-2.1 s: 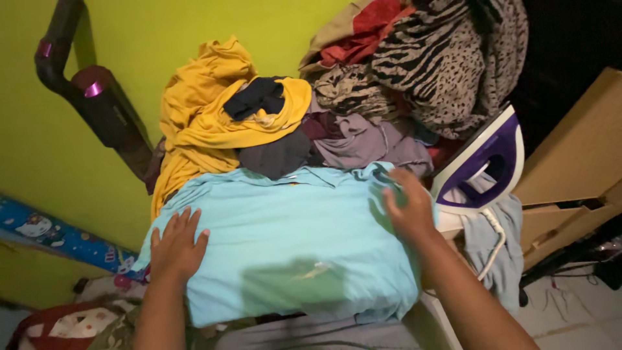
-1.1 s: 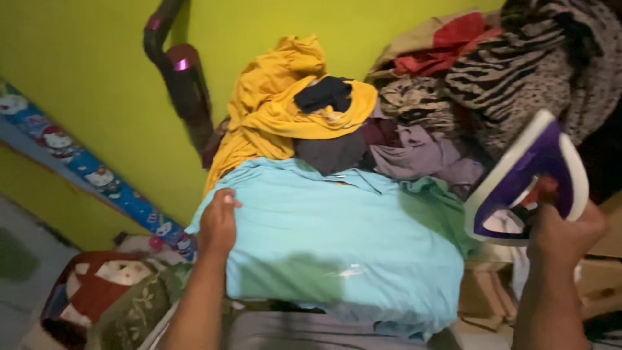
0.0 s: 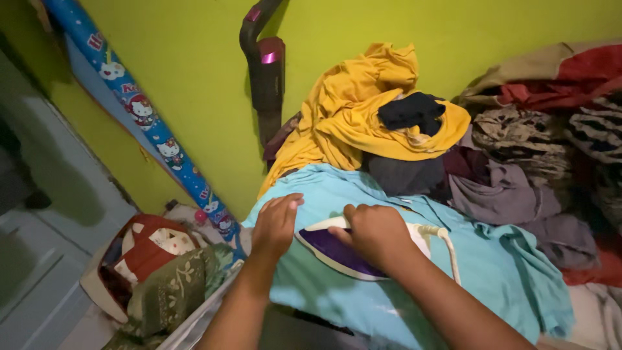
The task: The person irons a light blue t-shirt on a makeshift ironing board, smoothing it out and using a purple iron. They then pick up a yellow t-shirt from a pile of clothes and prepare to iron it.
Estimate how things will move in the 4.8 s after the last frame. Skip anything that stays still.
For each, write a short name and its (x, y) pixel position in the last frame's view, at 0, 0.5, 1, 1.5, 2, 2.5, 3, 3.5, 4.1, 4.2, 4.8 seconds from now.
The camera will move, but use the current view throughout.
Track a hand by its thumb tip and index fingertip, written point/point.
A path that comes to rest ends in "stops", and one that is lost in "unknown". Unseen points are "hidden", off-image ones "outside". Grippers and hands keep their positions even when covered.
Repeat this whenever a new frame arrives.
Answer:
purple and white iron: (355, 249) (373, 221) (387, 234) (438, 285) (467, 244) (491, 287) (479, 294) (445, 236) (419, 242) (411, 221) (391, 248)
left hand: (292, 202)/(301, 196) (305, 215)/(309, 206) (310, 220)/(310, 207) (310, 221)/(309, 208) (308, 221)/(309, 207) (307, 220)/(308, 206) (307, 220)/(308, 208) (306, 219)/(308, 208) (306, 216)/(308, 205) (306, 215)/(309, 205) (305, 208)/(304, 205)
right hand: (331, 233)/(355, 223) (349, 205)/(375, 200) (367, 222)/(394, 213) (418, 275)/(438, 254) (447, 225)/(477, 224) (478, 275)/(503, 260) (470, 288)/(485, 266) (428, 220)/(460, 216) (400, 233)/(426, 221) (388, 205)/(417, 202) (371, 239)/(397, 224)

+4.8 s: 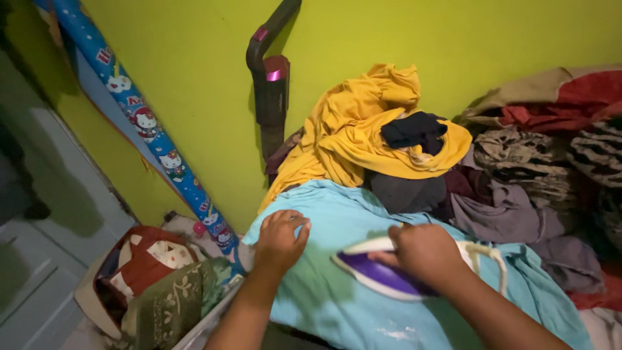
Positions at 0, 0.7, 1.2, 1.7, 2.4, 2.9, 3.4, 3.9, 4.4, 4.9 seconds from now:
purple and white iron: (393, 268) (369, 274) (352, 247) (344, 238) (344, 241) (363, 271) (369, 238) (401, 286) (403, 257) (452, 287)
left hand: (307, 225)/(306, 222) (300, 217)/(303, 219) (296, 215)/(300, 206) (292, 214)/(300, 205) (293, 214)/(301, 206) (297, 218)/(302, 214) (315, 232)/(308, 220) (313, 234)/(308, 221) stops
right hand: (373, 258)/(399, 244) (349, 265)/(372, 247) (330, 241)/(356, 225) (320, 228)/(348, 218) (320, 230)/(348, 221) (340, 261)/(368, 246) (346, 224)/(374, 218) (382, 274)/(410, 260) (385, 245)/(413, 236) (436, 275)/(465, 264)

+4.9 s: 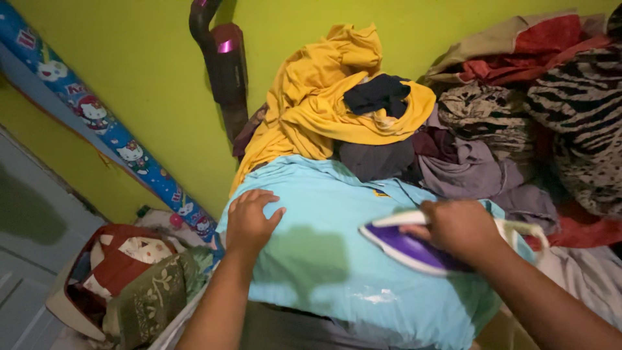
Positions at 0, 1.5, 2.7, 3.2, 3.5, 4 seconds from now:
purple and white iron: (420, 243) (452, 246) (390, 224) (366, 242) (347, 216) (330, 236)
left hand: (282, 211)/(275, 200) (279, 213)/(274, 202) (271, 198)/(275, 202) (270, 197)/(275, 201) (268, 197)/(274, 201) (264, 195)/(270, 193)
right hand: (404, 233)/(431, 220) (438, 236)/(460, 222) (370, 213)/(398, 203) (345, 235)/(372, 216) (325, 207)/(354, 195) (309, 233)/(335, 211)

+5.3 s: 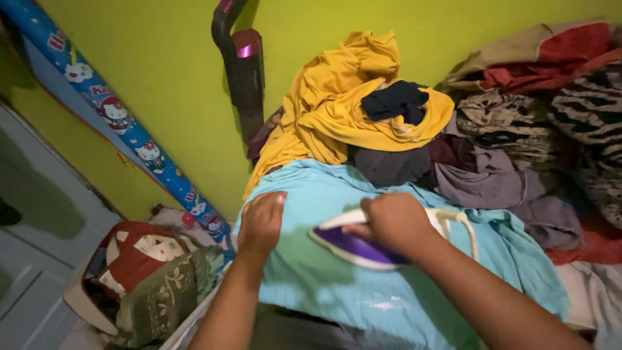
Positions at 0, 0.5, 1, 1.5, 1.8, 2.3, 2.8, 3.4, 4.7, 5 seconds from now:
purple and white iron: (367, 240) (411, 223) (460, 247) (462, 273) (454, 256) (481, 250) outside outside outside outside
right hand: (347, 233)/(375, 218) (389, 210)/(420, 202) (440, 230)/(470, 222) (444, 260)/(472, 247) (436, 239)/(468, 233) (492, 231)/(514, 233) outside outside outside outside

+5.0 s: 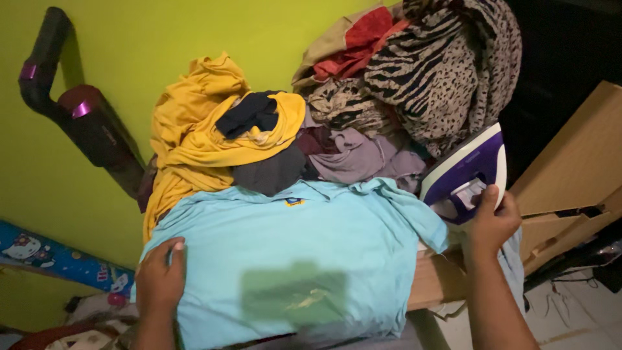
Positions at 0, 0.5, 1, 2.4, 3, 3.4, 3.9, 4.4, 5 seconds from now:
purple and white iron: (466, 178) (454, 176) stops
light blue t-shirt: (287, 262) (283, 263) (289, 269) outside outside outside outside outside outside
left hand: (179, 244)/(178, 239) (193, 268)/(178, 254) (209, 247)/(184, 219) unknown
right hand: (494, 186)/(485, 191) (351, 214)/(351, 197) (327, 206)/(320, 198) (142, 276)/(158, 270) (82, 338)/(80, 323) (49, 301)/(32, 296) (62, 317)/(22, 315) (119, 346)/(108, 331) (290, 241)/(290, 215)

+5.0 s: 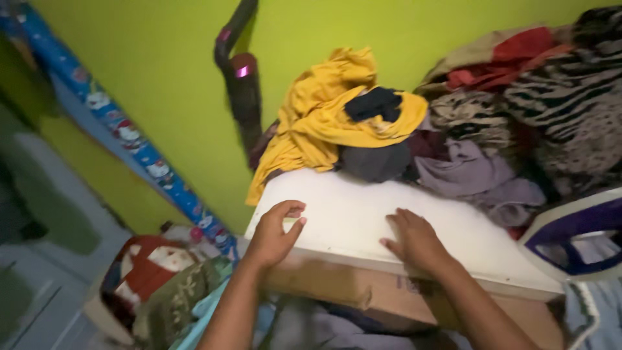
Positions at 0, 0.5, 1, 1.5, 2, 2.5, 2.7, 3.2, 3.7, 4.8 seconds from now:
yellow t-shirt with navy collar: (355, 122) (355, 122) (374, 81) (408, 203) (385, 211) (387, 252) (395, 265) (407, 253) (406, 248) (392, 262)
dark gray garment: (375, 161) (375, 161) (375, 161) (375, 161) (375, 161) (375, 161) (375, 161) (375, 161) (390, 127) (386, 141)
left hand: (303, 220)/(301, 206) (389, 155)/(375, 112) (350, 99)/(338, 79) (408, 227)/(418, 189) (394, 245)/(401, 221) (426, 293)/(428, 265) (432, 308)/(434, 275) (392, 192)/(396, 145) (389, 161)/(405, 128) (303, 144)/(270, 135)
right hand: (382, 241)/(389, 216) (389, 251)/(398, 222) (389, 254)/(398, 224) (435, 239)/(433, 221) (473, 259)/(445, 243) (441, 313)/(446, 249) (452, 290)/(462, 259) (450, 275)/(467, 244) (443, 274)/(451, 256) (441, 275)/(455, 244)

